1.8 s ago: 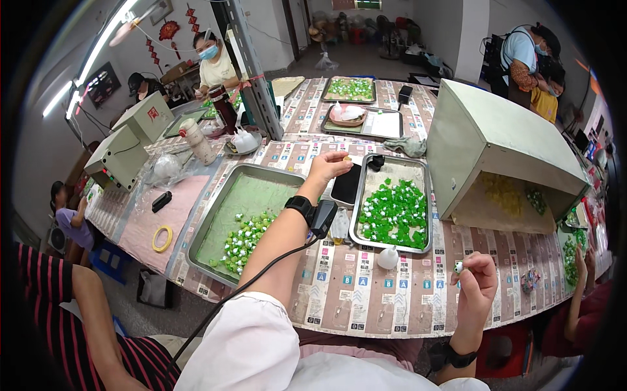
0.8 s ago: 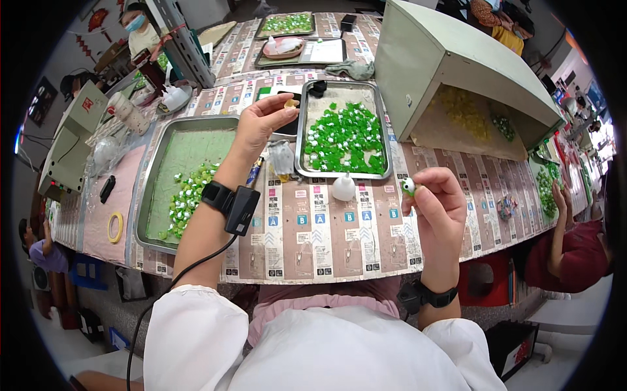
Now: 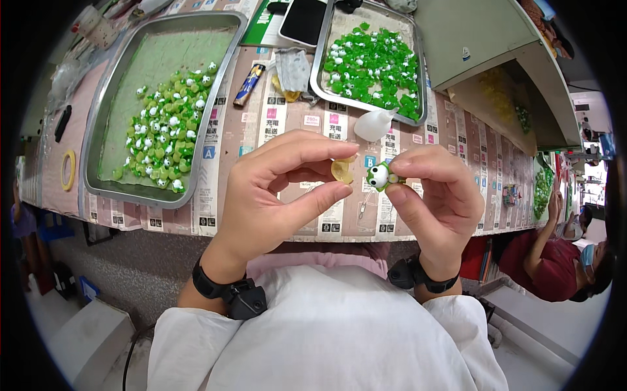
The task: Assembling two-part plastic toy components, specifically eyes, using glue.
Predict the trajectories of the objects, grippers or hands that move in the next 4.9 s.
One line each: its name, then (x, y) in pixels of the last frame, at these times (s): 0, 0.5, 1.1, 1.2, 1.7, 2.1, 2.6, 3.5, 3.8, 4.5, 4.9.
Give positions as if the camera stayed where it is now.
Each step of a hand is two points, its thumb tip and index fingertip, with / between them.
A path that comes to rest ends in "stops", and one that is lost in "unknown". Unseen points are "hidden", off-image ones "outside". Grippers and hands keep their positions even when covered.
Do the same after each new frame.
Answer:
translucent yellow plastic toy shell: (342, 171) (348, 170) (346, 164) (344, 162) (342, 164) (350, 165) (353, 202) (357, 193) (358, 198) (365, 204) (366, 206)
green and white plastic toy body with eyes: (380, 176) (371, 171) (354, 164) (353, 162) (346, 165) (346, 164) (348, 205) (353, 195) (354, 200) (361, 206) (362, 208)
left hand: (344, 195)/(352, 149) (348, 193)/(356, 150) (345, 182)/(357, 144) (344, 181)/(356, 143) (345, 181)/(358, 142) (346, 179)/(345, 151) (341, 206)/(328, 174) (345, 197)/(335, 173) (347, 199)/(336, 174) (352, 206)/(335, 180) (353, 207)/(338, 179)
right hand: (390, 190)/(402, 168) (380, 181)/(390, 160) (368, 174)/(371, 157) (367, 172)/(369, 155) (362, 176)/(364, 161) (360, 188)/(363, 166) (348, 226)/(354, 181) (348, 213)/(356, 174) (349, 216)/(354, 183) (351, 219)/(362, 186) (353, 223)/(364, 189)

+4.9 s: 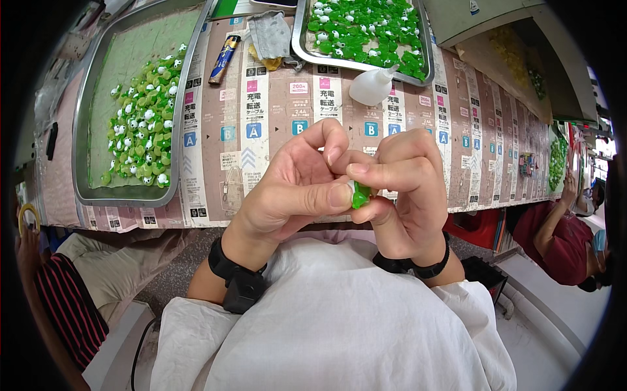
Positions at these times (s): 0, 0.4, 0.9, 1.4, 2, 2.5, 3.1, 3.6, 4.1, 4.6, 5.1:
translucent yellow plastic toy shell: (363, 191) (368, 190) (373, 176) (285, 141) hidden hidden hidden hidden hidden hidden hidden
green and white plastic toy body with eyes: (359, 194) (363, 193) (369, 179) (280, 145) hidden hidden hidden hidden hidden hidden hidden
left hand: (346, 193)/(328, 157) (349, 194)/(331, 158) (357, 182)/(348, 149) (278, 151)/(245, 128) (136, 123)/(128, 113) (138, 127)/(134, 118) (192, 83)/(189, 71) (185, 2)/outside (254, 37)/(259, 35) (249, 49)/(254, 46) (249, 47)/(254, 44)
right hand: (348, 213)/(360, 170) (351, 209)/(364, 168) (359, 189)/(371, 156) (385, 164)/(392, 142) (431, 128)/(434, 119) (441, 124)/(441, 115) (452, 111)/(454, 100) outside outside outside outside

